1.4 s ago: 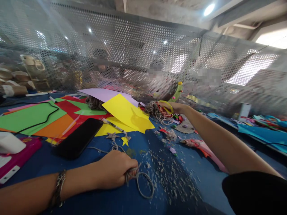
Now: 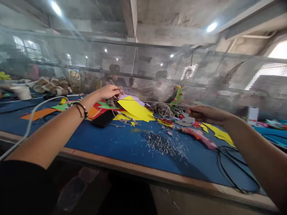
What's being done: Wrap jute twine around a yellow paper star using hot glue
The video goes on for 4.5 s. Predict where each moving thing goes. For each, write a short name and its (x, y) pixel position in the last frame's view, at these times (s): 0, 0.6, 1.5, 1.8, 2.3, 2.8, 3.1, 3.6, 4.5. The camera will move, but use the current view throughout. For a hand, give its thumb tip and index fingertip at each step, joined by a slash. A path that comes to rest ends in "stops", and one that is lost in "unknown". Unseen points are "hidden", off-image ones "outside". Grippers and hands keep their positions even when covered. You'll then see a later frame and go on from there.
length of jute twine: (120, 102) (117, 119) (153, 123) stops
yellow paper star partly wrapped in twine: (134, 123) (134, 123) (134, 123) (134, 123) (138, 122) (138, 114) (141, 116) (149, 117) (142, 129)
left hand: (122, 92)/(123, 95) (131, 91)/(131, 90) (133, 106)/(134, 105) (133, 125)/(134, 121) (139, 121)/(137, 121) (136, 115)/(136, 117) (140, 116)/(139, 117) (141, 126)/(143, 122) (141, 124)/(142, 125)
right hand: (189, 106)/(189, 113) (176, 118)/(167, 112) (162, 148)/(156, 145) (162, 149)/(156, 148) unknown

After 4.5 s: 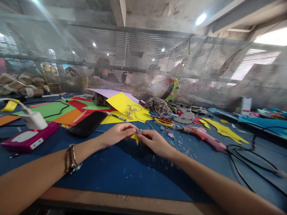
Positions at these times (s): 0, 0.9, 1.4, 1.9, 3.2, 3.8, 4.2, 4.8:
length of jute twine: (147, 123) (156, 141) (155, 137) stops
yellow paper star partly wrapped in twine: (136, 136) (131, 132) (132, 126) (132, 129) (136, 132) stops
pink hot glue gun: (204, 136) hidden hidden (163, 114) (162, 117) (163, 118) stops
left hand: (135, 130)/(137, 130) (132, 132)/(131, 130) (131, 127)/(130, 132) (134, 132)/(130, 135) (135, 133)/(135, 142) stops
right hand: (137, 135)/(143, 143) (170, 131)/(172, 133) unknown

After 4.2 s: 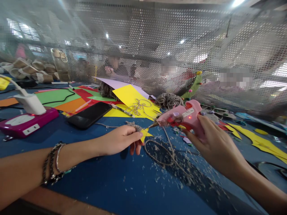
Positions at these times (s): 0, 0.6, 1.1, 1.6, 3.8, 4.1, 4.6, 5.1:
yellow paper star partly wrapped in twine: (143, 133) (143, 132) (144, 133) (144, 133) (105, 170) (106, 170) (104, 173) (128, 165)
pink hot glue gun: (185, 117) (187, 116) (185, 117) (185, 117) (250, 153) (272, 162) stops
left hand: (143, 133)/(142, 146) (143, 132)/(141, 145) (143, 133)/(141, 146) (144, 133)/(141, 147) (100, 169)/(105, 158) (114, 174)/(103, 164) (100, 177)/(121, 168) (118, 161)/(115, 161)
right hand: (183, 129)/(190, 123) (185, 127)/(193, 128) (185, 129)/(189, 122) (188, 129)/(191, 120) (247, 149)/(260, 155) (191, 165)/(176, 163) (180, 169)/(178, 170) (184, 155)/(185, 157)

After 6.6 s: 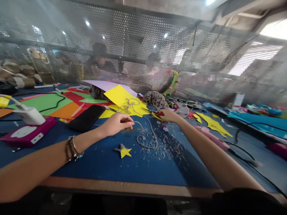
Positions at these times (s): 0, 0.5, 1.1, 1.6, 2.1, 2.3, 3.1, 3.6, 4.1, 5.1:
red and yellow scissors: (158, 115) (160, 108) (153, 130) (155, 130) (154, 130) (154, 131) (153, 126) hidden hidden (154, 126)
length of jute twine: (148, 131) (144, 130) (132, 129) (133, 129) (136, 132) (136, 133) (139, 131) (135, 121) (135, 126) (137, 132)
yellow paper star partly wrapped in twine: (124, 152) (124, 152) (124, 152) (124, 152) (124, 152) (124, 152) (124, 152) (124, 152) (124, 152) (126, 145)
left hand: (134, 123)/(133, 125) (129, 116)/(128, 118) (127, 111)/(125, 115) (127, 110)/(124, 114) (136, 124)/(131, 128) (136, 124)/(131, 127) (132, 121)/(130, 125) (132, 120)/(130, 125) (131, 125)/(134, 122) (124, 153)/(125, 143)
right hand: (155, 112)/(155, 110) (157, 109)/(156, 109) (154, 121)/(152, 138) (156, 121)/(154, 138) (153, 121)/(152, 139) (157, 121)/(153, 139) (150, 122)/(151, 121) (139, 121)/(136, 120) (141, 128)/(139, 127) (139, 134)/(141, 139)

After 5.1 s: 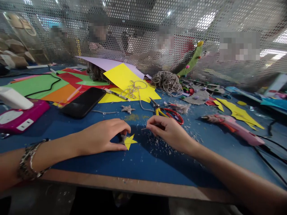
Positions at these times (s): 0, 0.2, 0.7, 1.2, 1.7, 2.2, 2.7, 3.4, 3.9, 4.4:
length of jute twine: (144, 122) (139, 125) (137, 129) (134, 138) (136, 137) (135, 138) (135, 138) (134, 138) (134, 138) (137, 137)
left hand: (127, 147)/(128, 135) (125, 143)/(126, 138) (124, 137)/(130, 141) (121, 137)/(131, 141) (121, 139)/(130, 141) (121, 140)/(130, 140) (121, 142)/(129, 142) (121, 142)/(129, 142) (121, 141)/(129, 143) (127, 146)/(130, 134)
right hand: (146, 125)/(148, 130) (139, 129)/(141, 133) (134, 133)/(136, 136) (135, 135)/(137, 138) (139, 135)/(137, 135) (140, 136)/(137, 138) (140, 137)/(137, 138) stops

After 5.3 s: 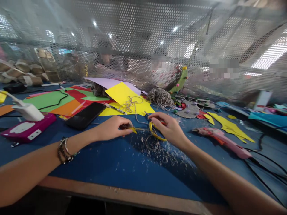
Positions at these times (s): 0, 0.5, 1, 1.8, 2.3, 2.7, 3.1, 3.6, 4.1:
length of jute twine: (147, 133) (146, 136) (147, 135) (147, 142) (146, 142) (146, 142) (147, 142) (148, 143) (148, 147)
yellow paper star partly wrapped in twine: (132, 128) (127, 127) (129, 127) (134, 135) (134, 136) (134, 136) (134, 135) (133, 134) (134, 138)
pink hot glue gun: (222, 140) (210, 120) (201, 105) (169, 118) (170, 116) (167, 117) (170, 115) (210, 106) hidden
left hand: (133, 130)/(131, 133) (126, 129)/(126, 128) (127, 128)/(127, 126) (129, 133)/(131, 132) (130, 133)/(131, 132) (130, 134)/(131, 132) (130, 133)/(130, 131) (129, 133)/(129, 131) (130, 138)/(131, 134)

